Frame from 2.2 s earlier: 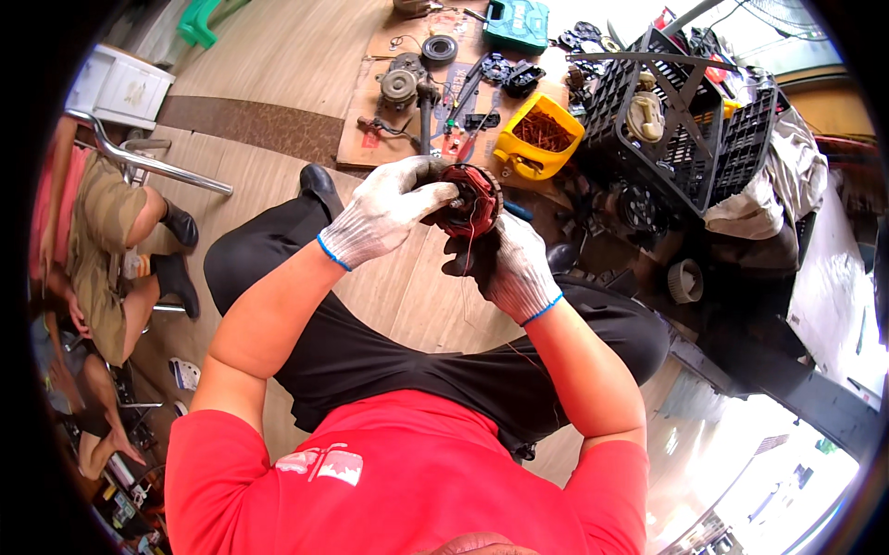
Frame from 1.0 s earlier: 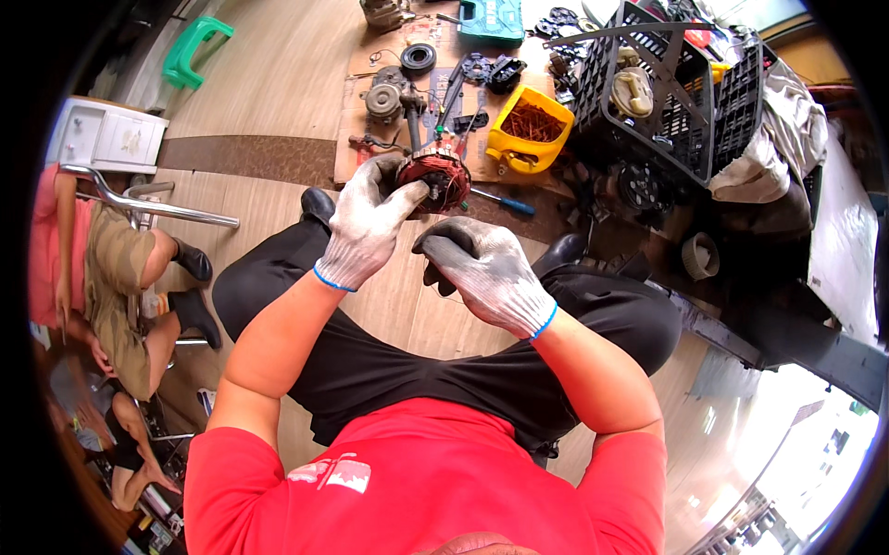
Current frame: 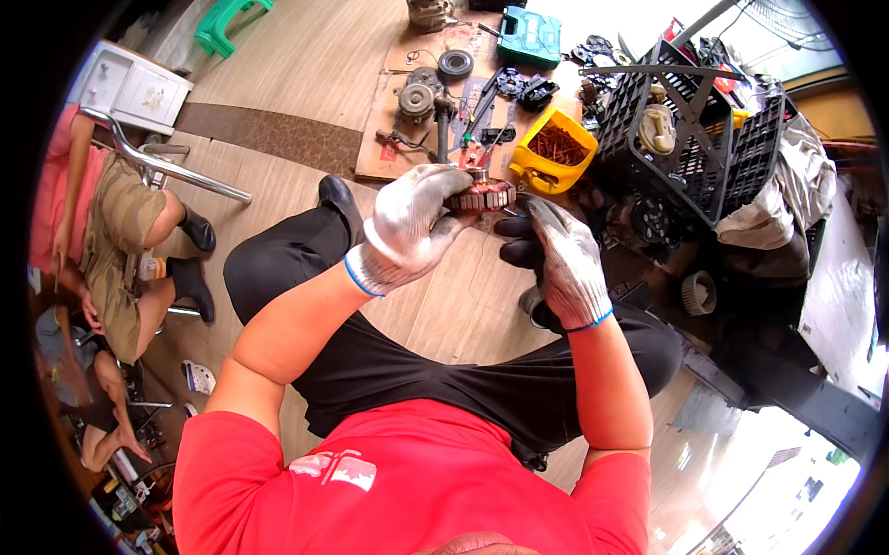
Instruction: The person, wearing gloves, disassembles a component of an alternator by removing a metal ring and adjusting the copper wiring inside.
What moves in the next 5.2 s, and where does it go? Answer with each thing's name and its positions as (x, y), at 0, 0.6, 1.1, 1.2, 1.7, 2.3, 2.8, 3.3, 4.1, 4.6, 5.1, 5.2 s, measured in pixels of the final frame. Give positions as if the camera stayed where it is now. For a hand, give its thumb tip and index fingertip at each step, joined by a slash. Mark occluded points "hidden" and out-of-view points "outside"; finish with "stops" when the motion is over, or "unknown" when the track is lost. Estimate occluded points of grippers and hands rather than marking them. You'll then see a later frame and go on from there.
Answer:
round copper-wound motor armature: (481, 196) (491, 211) (495, 207) (493, 207) (465, 222) (437, 188) (429, 185) (427, 180) (467, 197) stops
left hand: (465, 220)/(465, 179) (471, 237)/(483, 204) (475, 253)/(483, 158) (467, 215)/(483, 170) (461, 187)/(471, 192) (415, 155)/(429, 159) (403, 156)/(414, 157) (405, 153)/(418, 159) (453, 168)/(457, 172) stops
right hand: (533, 204)/(513, 203) (525, 200)/(504, 193) (524, 202)/(507, 185) (520, 203)/(503, 186) (489, 213)/(475, 199) (587, 159)/(592, 172) (529, 170)/(552, 179) (553, 187)/(559, 190) (504, 252)/(501, 209) (506, 254)/(506, 213) (503, 252)/(507, 218) (498, 251)/(502, 218)

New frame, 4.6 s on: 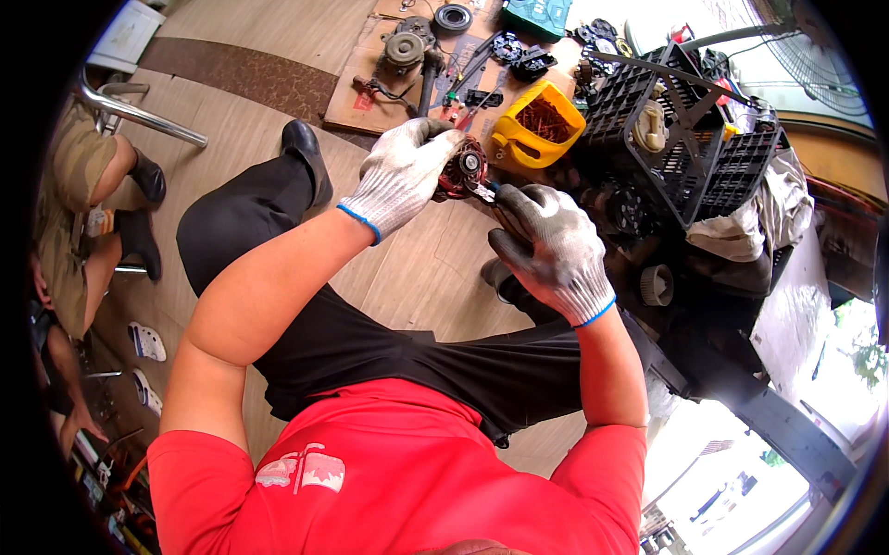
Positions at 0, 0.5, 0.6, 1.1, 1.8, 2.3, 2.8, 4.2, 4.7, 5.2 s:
round copper-wound motor armature: (464, 168) (464, 168) (463, 168) (459, 163) (457, 165) (450, 148) (449, 143) (416, 163) (427, 170) (408, 188)
yellow-handled cutting pliers: (496, 203) (494, 204) (493, 203) (489, 202) (487, 204) (492, 189) (497, 189) (580, 164) (614, 182) (624, 203)
loose strand of copper wire: hidden hidden hidden hidden hidden hidden (449, 251) (432, 242) (434, 240) hidden
left hand: (457, 135)/(454, 137) (461, 135)/(456, 136) (463, 135)/(456, 136) (461, 135)/(450, 132) (463, 142)/(451, 134) (442, 117)/(445, 115) (436, 110)/(442, 114) (417, 94)/(458, 113) (447, 118)/(465, 130) (437, 143)/(445, 150)
right hand: (502, 236)/(508, 192) (498, 234)/(506, 196) (494, 232)/(502, 196) (490, 227)/(498, 193) (493, 226)/(500, 195) (494, 219)/(516, 195) (501, 219)/(523, 176) (580, 200)/(609, 159) (619, 223)/(647, 175) (640, 219)/(639, 190)

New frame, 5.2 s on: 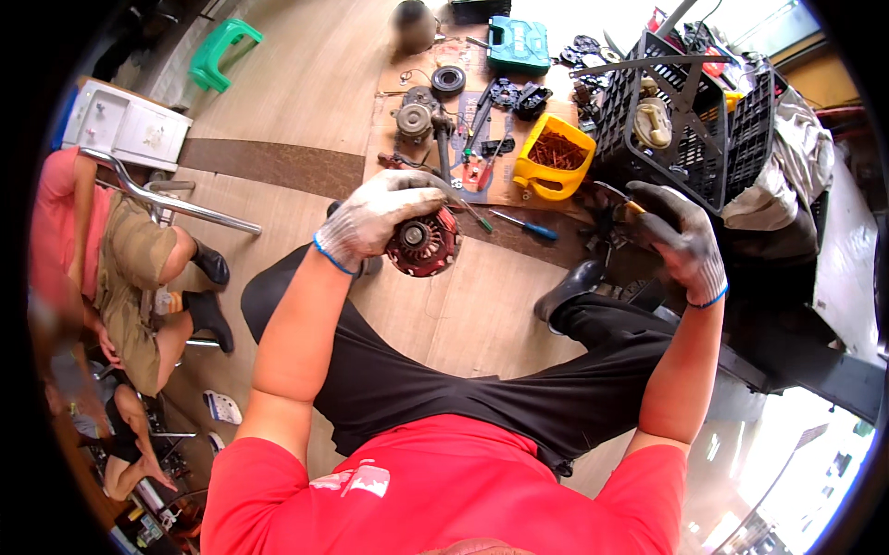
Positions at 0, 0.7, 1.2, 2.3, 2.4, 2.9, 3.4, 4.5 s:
round copper-wound motor armature: (422, 240) (437, 236) (440, 228) (482, 160) (481, 160) (461, 161) (468, 176) (417, 130)
yellow-handled cutting pliers: (622, 204) (534, 194) (523, 190) hidden hidden hidden hidden hidden
loose strand of copper wire: hidden hidden hidden hidden hidden (477, 202) (514, 165) (566, 196)
left hand: (435, 198)/(447, 202) (437, 185)/(454, 198) (436, 153)/(467, 166) (474, 148)/(476, 132) (472, 147)/(478, 133) (468, 144)/(461, 135) (469, 155)/(472, 148) (390, 107)/(422, 107)
right hand: (641, 214)/(633, 187) (553, 188)/(568, 192) (525, 206)/(528, 211) (473, 202)/(489, 197) (469, 204)/(487, 201) (499, 210)/(491, 167) (544, 197)/(541, 180) (627, 226)/(626, 212)

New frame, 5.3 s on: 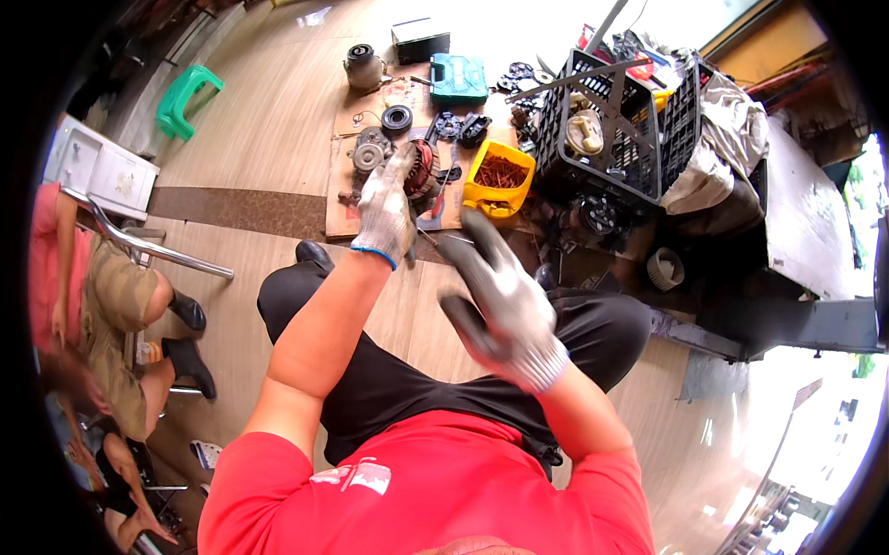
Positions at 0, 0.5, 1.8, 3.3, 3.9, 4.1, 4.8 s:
round copper-wound motor armature: (418, 172) (414, 171) (417, 174) (435, 187) (406, 172) (410, 171) (463, 209)
loose strand of copper wire: (447, 180) hidden (525, 191) hidden (545, 227) (552, 243) (530, 238)
left hand: (398, 152)/(412, 152) (419, 156)/(413, 149) (427, 177)/(411, 152) (432, 167)/(429, 167) (396, 153)/(400, 149) (404, 155)/(406, 148) (479, 217)/(461, 177)
right hand: (462, 298)/(464, 239) (441, 213)/(451, 201) (602, 215)/(604, 203) (508, 228)/(515, 185) (595, 278)/(602, 270) (634, 325)/(640, 317) (686, 330)/(728, 294)

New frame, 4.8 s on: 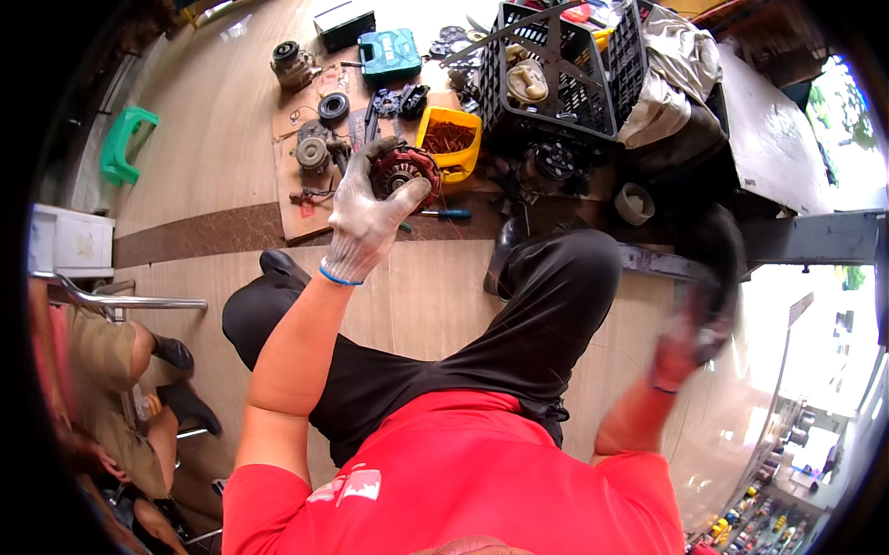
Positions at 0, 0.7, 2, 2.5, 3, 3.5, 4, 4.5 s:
round copper-wound motor armature: (407, 178) (414, 201) (383, 174) (360, 168) (387, 184) (382, 180) (348, 162) (345, 163)
loose strand of copper wire: (484, 194) (459, 194) (498, 217) (560, 262) (557, 245) (553, 223) (547, 194) (522, 245)
left hand: (424, 182)/(399, 146) (427, 205)/(412, 161) (372, 156)/(387, 150) (347, 151)/(353, 147) (381, 165)/(380, 157) (376, 162)/(373, 151) (337, 135)/(347, 132) (334, 142)/(341, 135)
right hand: (669, 260)/(706, 215) (470, 202)/(472, 192) (591, 255)/(593, 244) (656, 319)/(654, 316) (686, 272)/(695, 244) (403, 213)/(410, 188) (606, 225)/(610, 223) (666, 331)/(665, 329)

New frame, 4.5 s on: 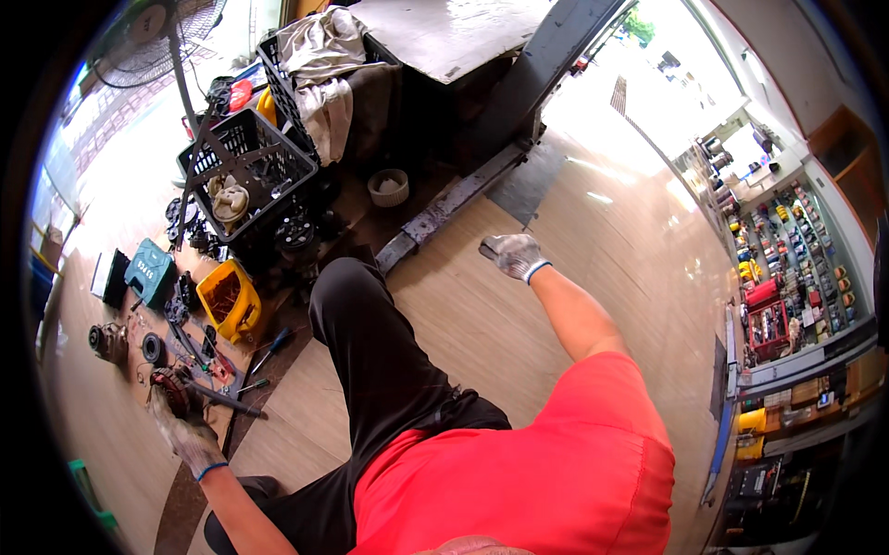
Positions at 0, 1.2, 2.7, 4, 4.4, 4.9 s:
loose strand of copper wire: (326, 316) hidden (262, 317) hidden (248, 307) (303, 326)
right hand: (490, 249)/(490, 247) (205, 394)/(194, 365) (394, 236)/(391, 228) (204, 394)/(190, 373) (317, 257)/(312, 253) (508, 228)/(511, 227)

